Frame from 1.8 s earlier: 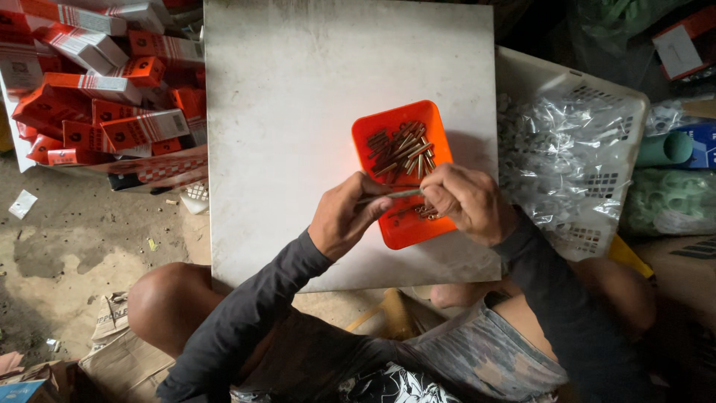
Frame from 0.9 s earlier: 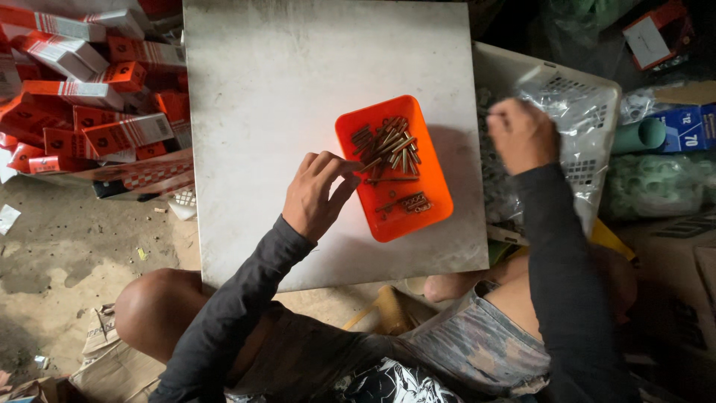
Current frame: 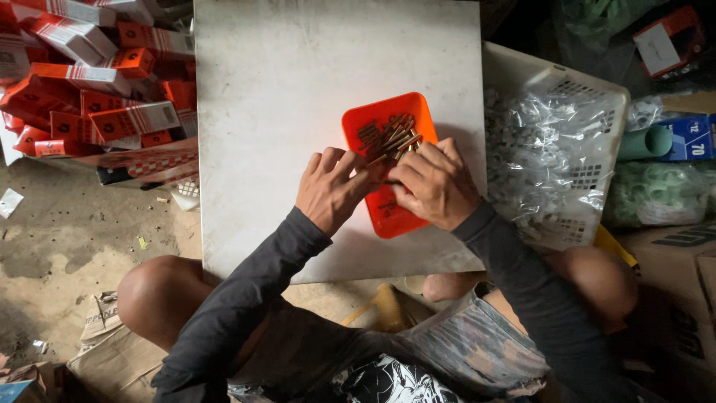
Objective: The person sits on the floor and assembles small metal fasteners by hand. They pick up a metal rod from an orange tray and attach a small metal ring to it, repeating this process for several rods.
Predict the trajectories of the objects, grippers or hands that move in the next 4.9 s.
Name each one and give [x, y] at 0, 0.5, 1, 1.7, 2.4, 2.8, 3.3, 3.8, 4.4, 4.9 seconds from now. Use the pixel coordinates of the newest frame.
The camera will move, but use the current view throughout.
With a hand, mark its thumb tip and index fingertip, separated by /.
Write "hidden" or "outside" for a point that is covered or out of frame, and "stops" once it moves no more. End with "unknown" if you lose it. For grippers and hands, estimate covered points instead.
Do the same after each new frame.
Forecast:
threaded metal rod: [376, 161] [358, 141] [340, 129] [358, 139] [365, 143] [379, 156] [393, 166] [398, 172] [395, 172] [396, 179]
brass sleeve tube: hidden hidden hidden hidden hidden [439, 147] [432, 160] [432, 165] [432, 169] [415, 177]
left hand: [380, 179]/[364, 180] [336, 150]/[344, 152] [338, 152]/[346, 144] [351, 157]/[353, 154] [348, 155]/[345, 147] [362, 164]/[359, 157] [367, 173]/[366, 168] [371, 178]/[372, 173] [371, 177]/[371, 172] [380, 182]/[379, 176]
right hand: [393, 184]/[395, 180] [419, 159]/[419, 152] [398, 151]/[385, 144] [371, 129]/[372, 128] [376, 158]/[371, 144] [438, 155]/[440, 143] [430, 165]/[437, 155] [426, 173]/[432, 157] [426, 172]/[429, 162] [414, 178]/[417, 167]

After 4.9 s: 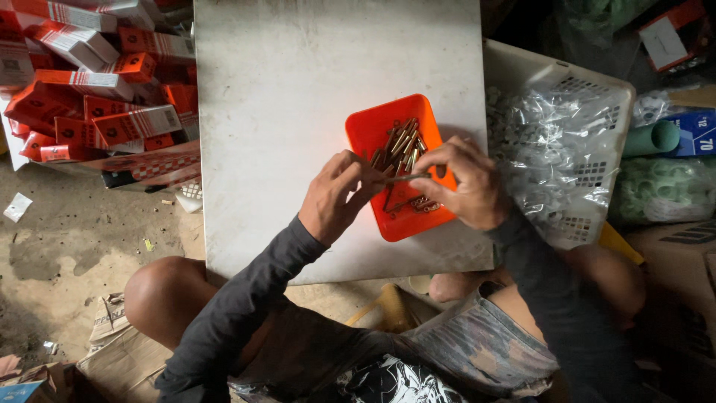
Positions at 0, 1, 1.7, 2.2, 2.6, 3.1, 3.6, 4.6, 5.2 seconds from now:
threaded metal rod: [397, 179] [392, 191] [380, 159] [371, 159] [375, 157] [384, 169] [383, 174] [378, 174] [384, 180]
brass sleeve tube: hidden hidden hidden hidden [408, 167] [401, 168] [391, 172] [389, 173] [393, 179]
left hand: [381, 183]/[380, 176] [394, 196]/[393, 186] [359, 161]/[359, 153] [350, 154]/[345, 138] [344, 148]/[331, 134] [364, 171]/[364, 160] [381, 180]/[380, 169] [374, 180]/[373, 171] [380, 185]/[373, 176]
right hand: [415, 178]/[418, 167] [397, 191]/[405, 169] [415, 174]/[416, 149] [412, 169]/[406, 156] [408, 174]/[410, 162] [403, 172]/[405, 158] [411, 166]/[409, 157] [411, 173]/[416, 175] [402, 184]/[412, 171]

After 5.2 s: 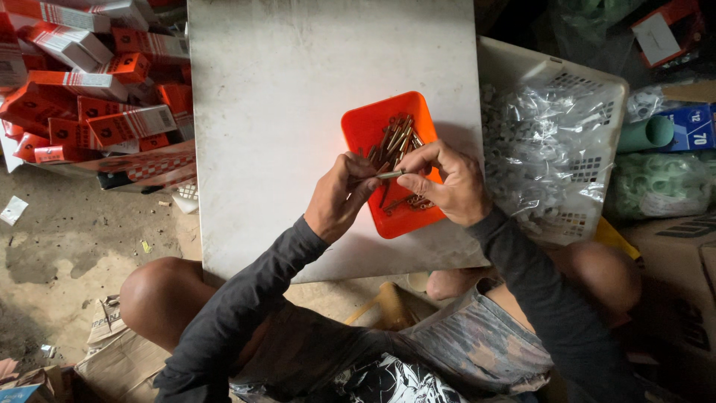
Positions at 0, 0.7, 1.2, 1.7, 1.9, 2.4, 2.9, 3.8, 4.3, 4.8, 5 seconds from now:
right hand: [397, 181]/[407, 168] [423, 196]/[435, 197] [415, 187]/[418, 175] [407, 180]/[409, 164] [408, 178]/[409, 167] [411, 182]/[411, 163] [410, 188]/[414, 172] [410, 187]/[411, 172] [407, 184]/[410, 173] stops

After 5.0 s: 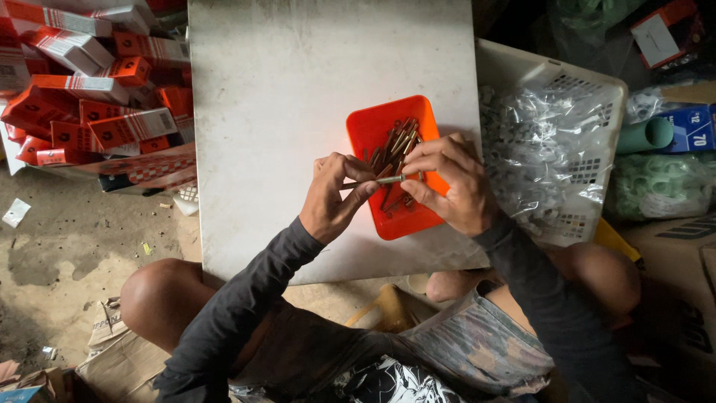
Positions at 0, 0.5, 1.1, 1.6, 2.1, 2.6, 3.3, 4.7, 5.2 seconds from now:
threaded metal rod: [374, 182] [374, 183] [375, 186] [501, 130] hidden hidden hidden hidden hidden
threaded metal rod: hidden hidden hidden hidden hidden [379, 176] [382, 174] [366, 148] [384, 162]
left hand: [376, 187]/[372, 183] [376, 188]/[372, 183] [379, 191]/[374, 187] [378, 181]/[373, 174] [375, 178]/[365, 176] [374, 180]/[369, 177] [384, 192]/[379, 179] [351, 161]/[350, 164] [365, 178]/[364, 176]
right hand: [403, 181]/[405, 171] [402, 183]/[404, 176] [403, 180]/[403, 172] [517, 117]/[524, 119] [501, 129]/[508, 118] [407, 191]/[410, 195] [398, 192]/[398, 187] [427, 154]/[433, 117] [433, 147]/[443, 131]

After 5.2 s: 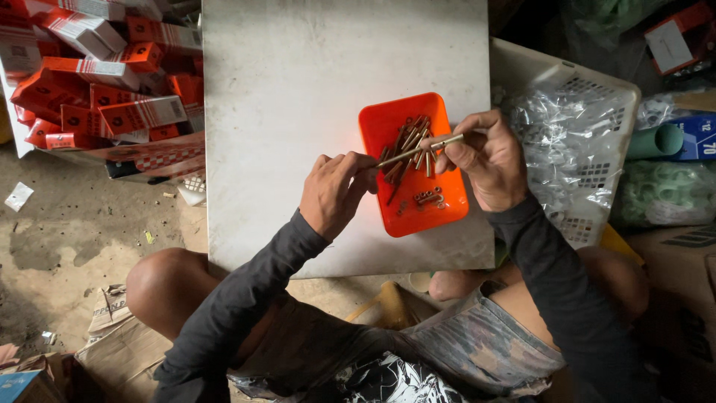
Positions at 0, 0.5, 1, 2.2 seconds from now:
threaded metal rod: [397, 158] [401, 162] [400, 162] [391, 180]
brass sleeve tube: [446, 142] [442, 148] [438, 154] [405, 178]
left hand: [377, 173]/[376, 171] [377, 174]/[378, 174] [376, 173]/[374, 173] [394, 185]/[391, 170]
right hand: [448, 145]/[458, 128] [446, 152]/[452, 136] [436, 160]/[442, 136] [405, 184]/[414, 162]

